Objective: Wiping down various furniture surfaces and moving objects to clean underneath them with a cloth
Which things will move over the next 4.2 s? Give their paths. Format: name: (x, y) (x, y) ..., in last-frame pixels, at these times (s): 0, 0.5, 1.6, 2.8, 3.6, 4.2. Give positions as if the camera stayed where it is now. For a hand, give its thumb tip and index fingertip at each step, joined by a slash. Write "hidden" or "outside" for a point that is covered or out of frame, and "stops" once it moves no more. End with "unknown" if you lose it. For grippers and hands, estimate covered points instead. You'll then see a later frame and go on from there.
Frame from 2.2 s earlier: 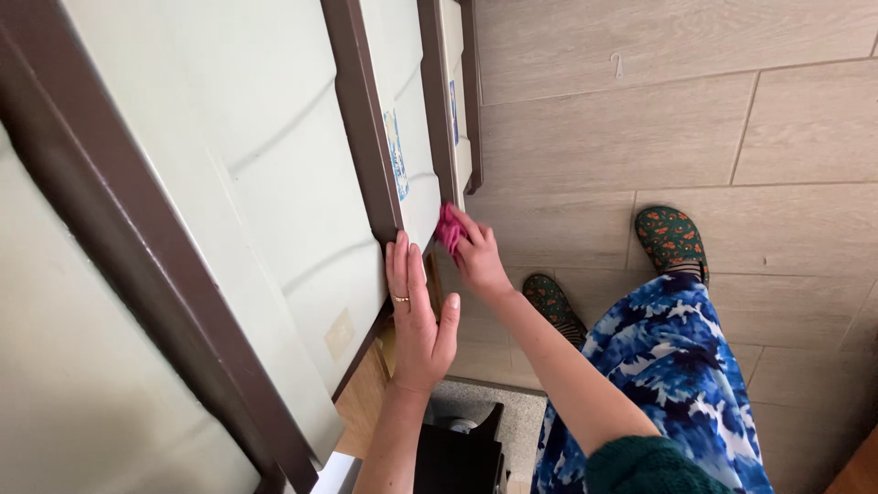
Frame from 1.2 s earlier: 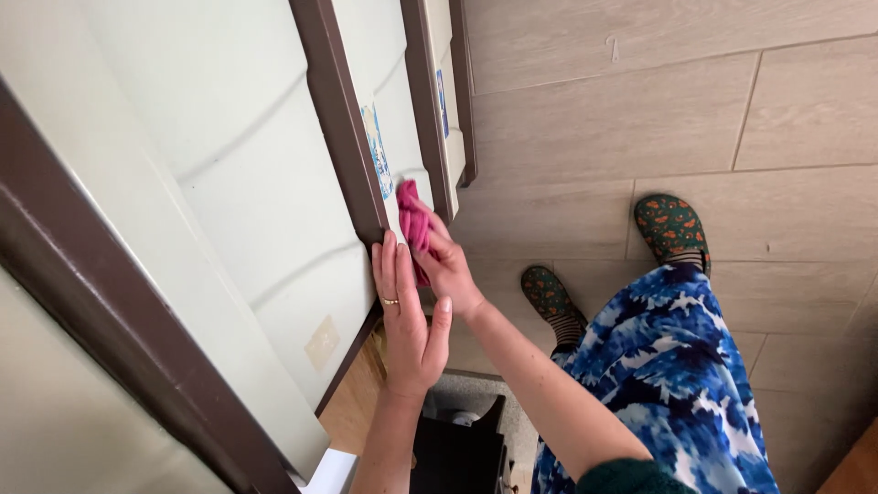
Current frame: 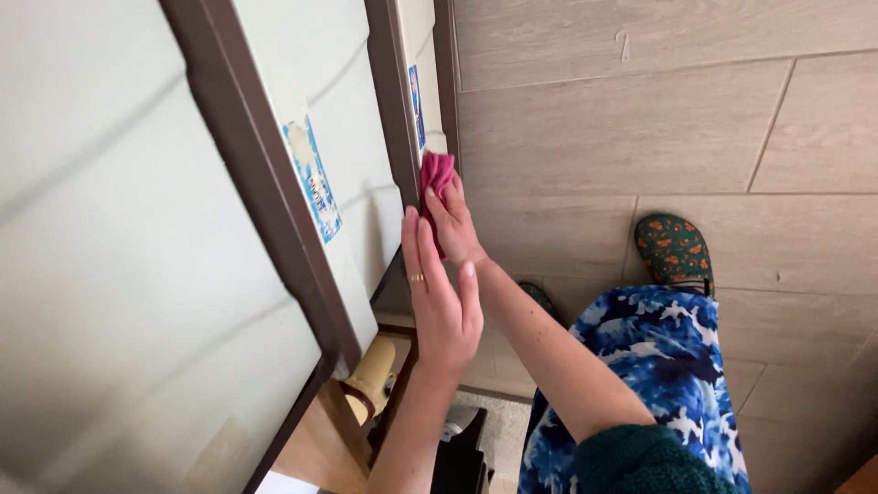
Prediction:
pink cloth: (436, 181) (417, 19) (445, 146) outside hidden hidden
left hand: (462, 263)/(426, 220) (459, 218)/(420, 185) (461, 228)/(420, 192) unknown
right hand: (430, 188)/(421, 174) (410, 25)/outside (451, 159)/(441, 137) outside unknown

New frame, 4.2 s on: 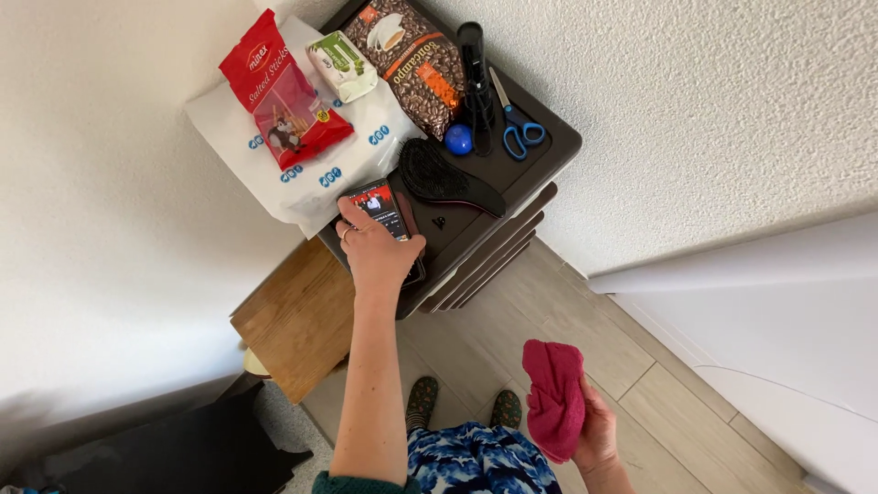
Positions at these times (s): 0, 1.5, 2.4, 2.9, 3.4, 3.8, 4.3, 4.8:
pink cloth: (554, 398) (421, 404) (391, 385) (384, 383) (396, 387) (427, 396) (484, 400) (498, 403)
smartphone in a brown case: (381, 224) (293, 350) (318, 361) (320, 365) (298, 356) stops
left hand: (420, 239)/(344, 202) (302, 341)/(243, 330) (318, 348)/(280, 346) (321, 349)/(278, 346) (298, 328)/(286, 324) (355, 286)/(352, 279) (439, 242)/(455, 229) (449, 217)/(460, 214)
right hand: (582, 379)/(561, 366) (432, 382)/(422, 367) (398, 365)/(395, 359) (394, 363)/(385, 359) (405, 366)/(394, 364) (439, 377)/(428, 366) (503, 382)/(482, 370) (519, 386)/(497, 372)

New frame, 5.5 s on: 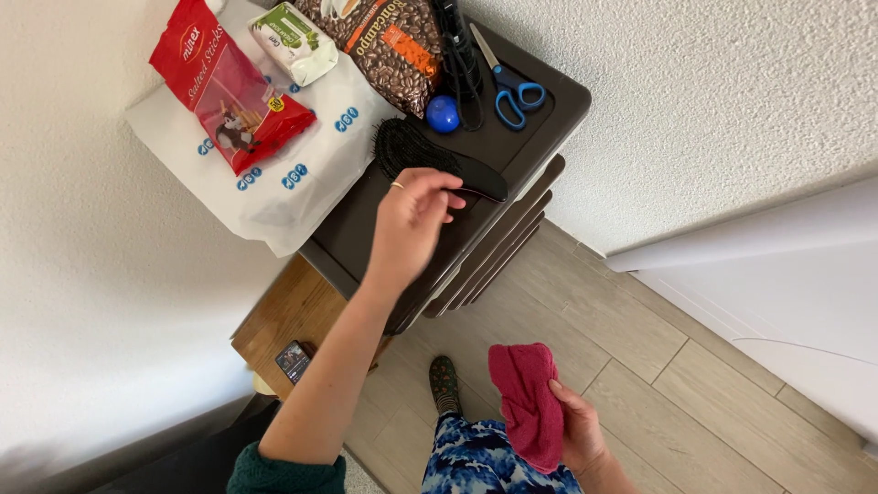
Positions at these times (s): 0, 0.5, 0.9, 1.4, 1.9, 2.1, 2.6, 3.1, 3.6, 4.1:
pink cloth: (528, 405) (533, 407) (530, 409) (507, 405) (461, 407) (440, 411) (423, 396) (396, 370) (386, 360) (392, 356)
black and pink hairbrush: (434, 155) (448, 164) (440, 163) (341, 286) (332, 326) (347, 317) (354, 288) (343, 251) (334, 250) (333, 249)
left hand: (440, 195)/(459, 185) (452, 193)/(455, 149) (460, 188)/(451, 157) (345, 312)/(349, 267) (340, 351)/(353, 330) (362, 336)/(369, 320) (372, 309)/(377, 295) (357, 272)/(362, 258) (362, 266)/(362, 244) (362, 258)/(363, 246)
right hand: (550, 384)/(523, 368) (556, 386)/(528, 373) (553, 387)/(526, 374) (527, 382)/(500, 373) (472, 384)/(454, 376) (448, 386)/(438, 379) (430, 373)/(418, 378) (405, 347)/(393, 359) (395, 336)/(385, 345) (401, 334)/(391, 341)

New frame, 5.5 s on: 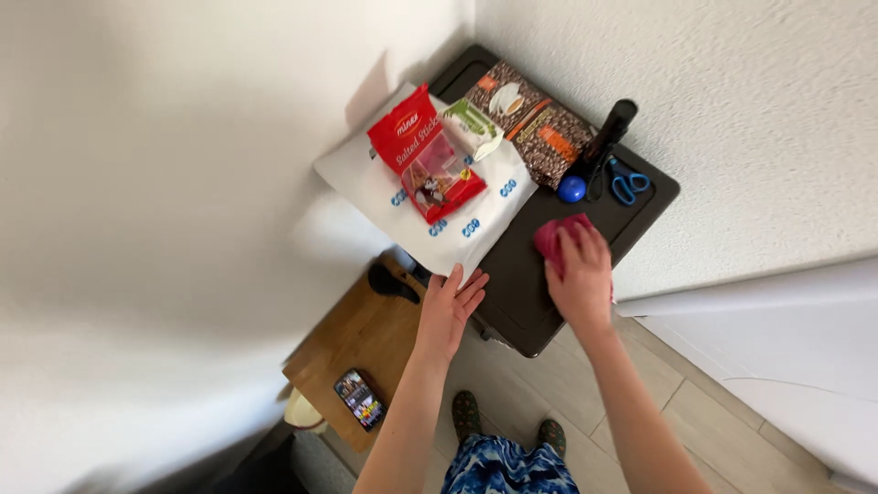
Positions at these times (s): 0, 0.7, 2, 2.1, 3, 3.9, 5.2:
pink cloth: (561, 240) (536, 230) (564, 272) (578, 262) (612, 232) stops
brown coffee bag: (531, 123) (531, 123) (531, 123) (531, 123) (516, 108) (521, 76) (521, 76)
black upright corded device: (605, 144) (605, 144) (605, 144) (605, 144) (605, 144) (589, 153) (582, 111)
left hand: (458, 262)/(448, 268) (444, 242)/(452, 250) (443, 241)/(446, 244) (452, 244)/(455, 247) (562, 169)/(559, 119) (607, 165)/(594, 122) (581, 171)/(558, 150)
right hand: (549, 258)/(565, 233) (507, 230)/(509, 208) (563, 290)/(548, 305) (577, 280)/(561, 294) (610, 250)/(585, 254) stops

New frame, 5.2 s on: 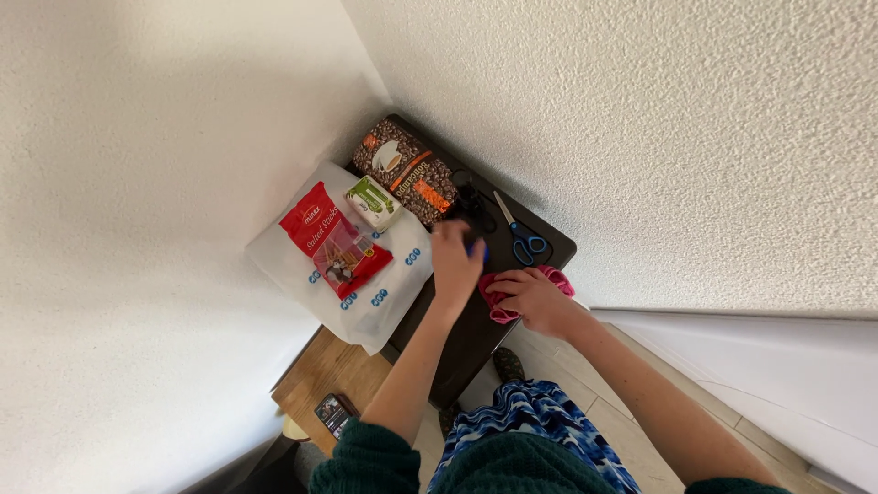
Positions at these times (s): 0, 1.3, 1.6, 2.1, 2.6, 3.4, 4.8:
pink cloth: (524, 291) (497, 255) (500, 270) (524, 290) (552, 290) (562, 244) (545, 281)
small blue ball: (480, 252) (446, 227) (466, 226) (456, 227) stops
blue-handled scissors: (521, 236) (521, 236) (521, 236) (521, 236) (541, 245) (513, 256) (483, 256)
left hand: (482, 241)/(462, 223) (449, 240)/(439, 213) (458, 234)/(462, 214) (497, 242)/(499, 236) (526, 238)/(532, 232) (499, 261)/(510, 242) (464, 259)/(480, 243)
right hand: (519, 309)/(498, 310) (457, 255)/(448, 244) (478, 285)/(469, 269) (505, 302)/(495, 290) (540, 300)/(527, 288) (533, 242)/(523, 219) (533, 292)/(526, 278)

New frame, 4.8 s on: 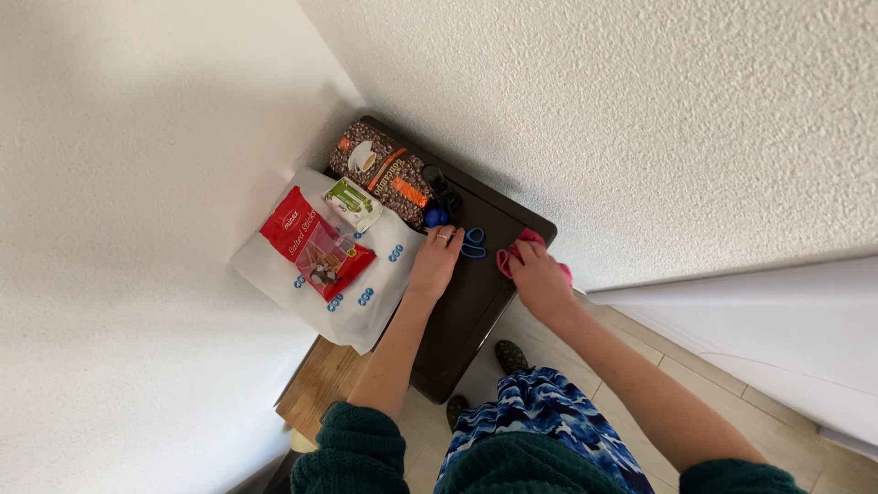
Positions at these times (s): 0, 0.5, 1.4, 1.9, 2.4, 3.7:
pink cloth: (530, 259) (487, 310) (412, 423) outside outside outside
left hand: (448, 247)/(463, 229) (426, 283)/(442, 261) (351, 448)/(363, 432) outside outside outside
right hand: (518, 272)/(511, 259) (477, 323)/(469, 307) (409, 406)/(419, 378) outside/(353, 462) outside outside

